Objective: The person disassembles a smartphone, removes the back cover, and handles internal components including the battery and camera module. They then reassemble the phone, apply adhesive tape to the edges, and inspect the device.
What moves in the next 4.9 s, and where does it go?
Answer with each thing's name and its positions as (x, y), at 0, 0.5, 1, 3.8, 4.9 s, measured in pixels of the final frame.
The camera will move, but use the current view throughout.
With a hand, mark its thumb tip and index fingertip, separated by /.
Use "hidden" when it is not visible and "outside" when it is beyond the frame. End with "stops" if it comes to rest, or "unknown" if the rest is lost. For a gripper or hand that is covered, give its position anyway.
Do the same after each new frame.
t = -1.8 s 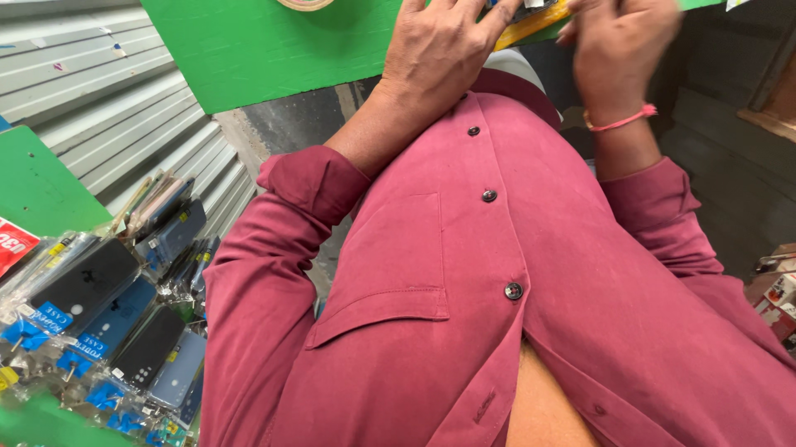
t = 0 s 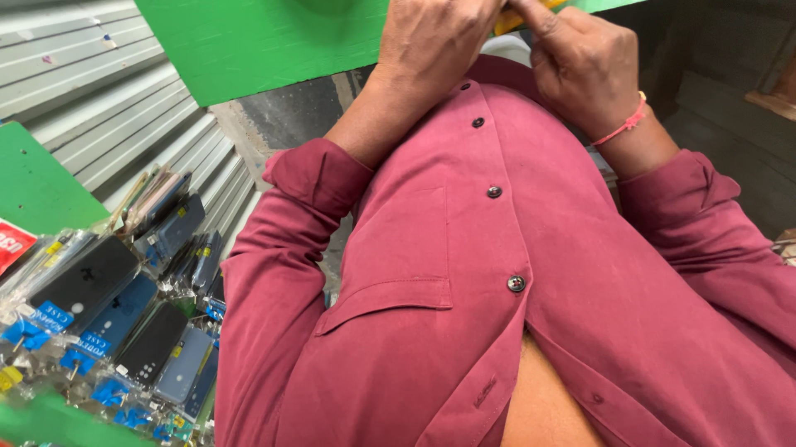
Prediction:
black smartphone: hidden (517, 3) outside outside outside
right hand: (552, 38)/(523, 6) (561, 22)/outside (557, 21)/outside outside outside

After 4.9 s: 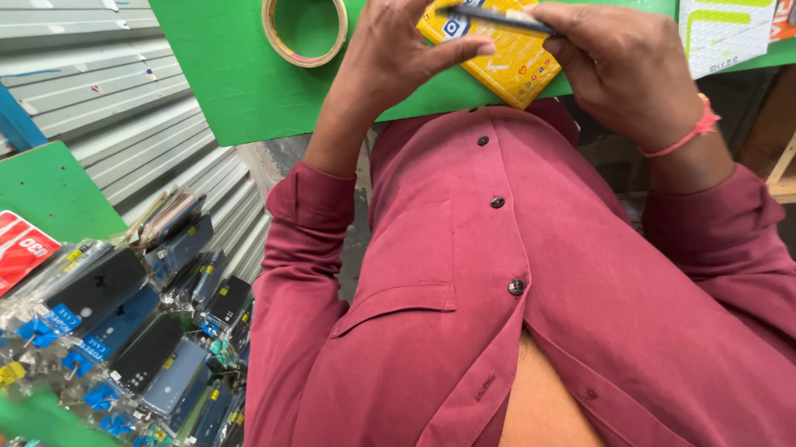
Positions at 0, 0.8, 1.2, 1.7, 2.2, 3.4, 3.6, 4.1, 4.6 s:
black smartphone: (500, 20) (509, 73) (495, 78) (483, 84) (499, 88) (553, 72) (532, 62) (540, 61) (524, 63)
left hand: (486, 46)/outside (489, 91)/(493, 58) (489, 94)/(496, 61) (493, 100)/(501, 63) (478, 110)/(480, 70) (510, 74)/(518, 37) (485, 70)/(494, 34) (525, 82)/(515, 37) (527, 80)/(518, 50)
right hand: (550, 39)/(540, 14) (551, 98)/(564, 53) (558, 89)/(565, 60) (524, 95)/(545, 71) (554, 107)/(569, 54) (543, 97)/(569, 51) (554, 98)/(556, 38) (551, 88)/(560, 39) (531, 86)/(564, 53)

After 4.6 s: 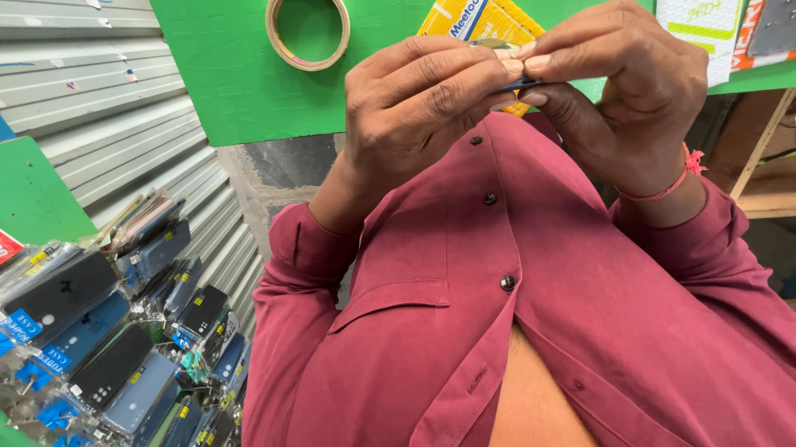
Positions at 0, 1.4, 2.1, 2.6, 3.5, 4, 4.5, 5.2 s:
black smartphone: (512, 77) (483, 81) (488, 83) (501, 73) (531, 72) (523, 71) (535, 71) (528, 77)
left hand: (515, 92)/(510, 64) (488, 91)/(483, 65) (461, 106)/(447, 79) (424, 105)/(406, 75) (458, 93)/(494, 60) (465, 93)/(497, 56) (458, 94)/(494, 62) (485, 97)/(498, 52)
right hand: (518, 99)/(549, 70) (520, 87)/(508, 51) (553, 90)/(539, 56) (562, 105)/(575, 48) (550, 100)/(576, 51) (544, 88)/(570, 65) (555, 92)/(607, 48) (564, 80)/(579, 40)

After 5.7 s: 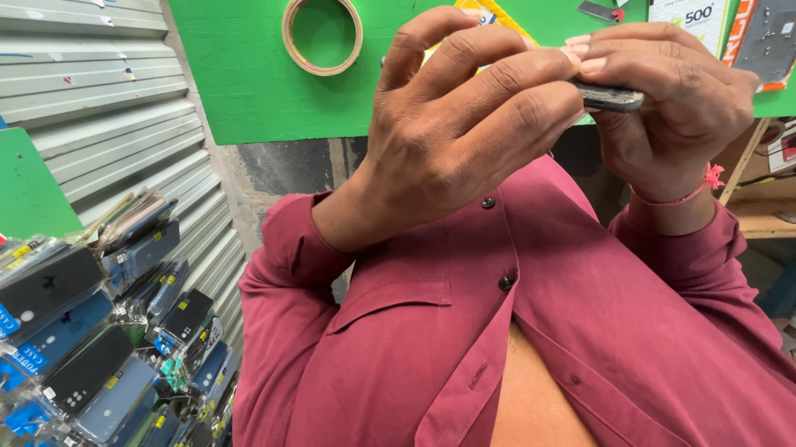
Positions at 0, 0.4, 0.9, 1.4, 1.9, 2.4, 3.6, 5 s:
black smartphone: (595, 94) (547, 54) (573, 77) (585, 82) (587, 87) (559, 93) (560, 90) (570, 12)
left hand: (556, 107)/(566, 90) (543, 97)/(565, 80) (548, 84)/(552, 74) (545, 93)/(561, 76) (553, 98)/(563, 72) (559, 94)/(541, 80) (528, 114)/(543, 63) (554, 31)/(549, 6)
right hand: (598, 73)/(593, 66) (586, 82)/(594, 57) (580, 82)/(585, 58) (567, 92)/(580, 63) (566, 93)/(575, 67) (560, 98)/(572, 69) (546, 93)/(562, 68) unknown

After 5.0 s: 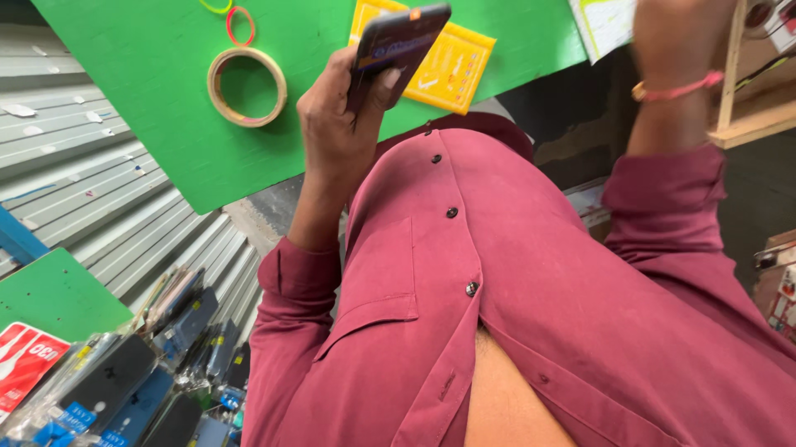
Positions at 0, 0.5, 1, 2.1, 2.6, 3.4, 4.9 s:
black smartphone: (396, 52) (393, 69) (392, 75) (370, 102) stops
black SIM tray: hidden hidden hidden (486, 88) (488, 88) (462, 96) (464, 72)
left hand: (392, 71)/(379, 52) (393, 68)/(377, 41) (390, 76)/(359, 52) (464, 104)/(468, 86) (464, 111)/(464, 90) (437, 99)/(433, 109) (467, 98)/(461, 87)

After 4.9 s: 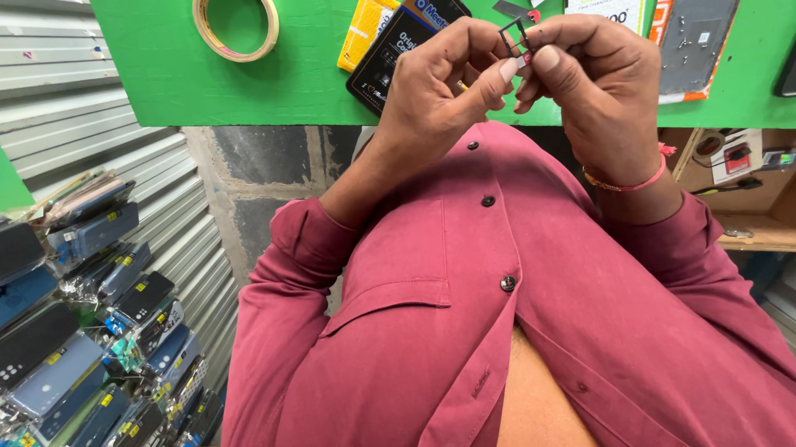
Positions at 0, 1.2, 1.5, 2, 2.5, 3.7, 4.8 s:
black smartphone: (400, 47) (420, 52) (434, 46) (467, 74) (461, 87) (398, 39) (501, 34)
black SIM tray: (516, 41) (459, 35) (499, 16) (495, 28) (483, 46) hidden hidden
left hand: (510, 69)/(507, 57) (425, 62)/(392, 31) (427, 42)/(412, 24) (460, 78)/(437, 67) (457, 88)/(444, 69) (404, 31)/(390, 10) (423, 29)/outside
right hand: (544, 49)/(532, 45) (463, 46)/(466, 21) (498, 19)/outside (507, 42)/(516, 36) (494, 49)/(499, 36) (466, 84)/(477, 33) (521, 15)/(507, 6)

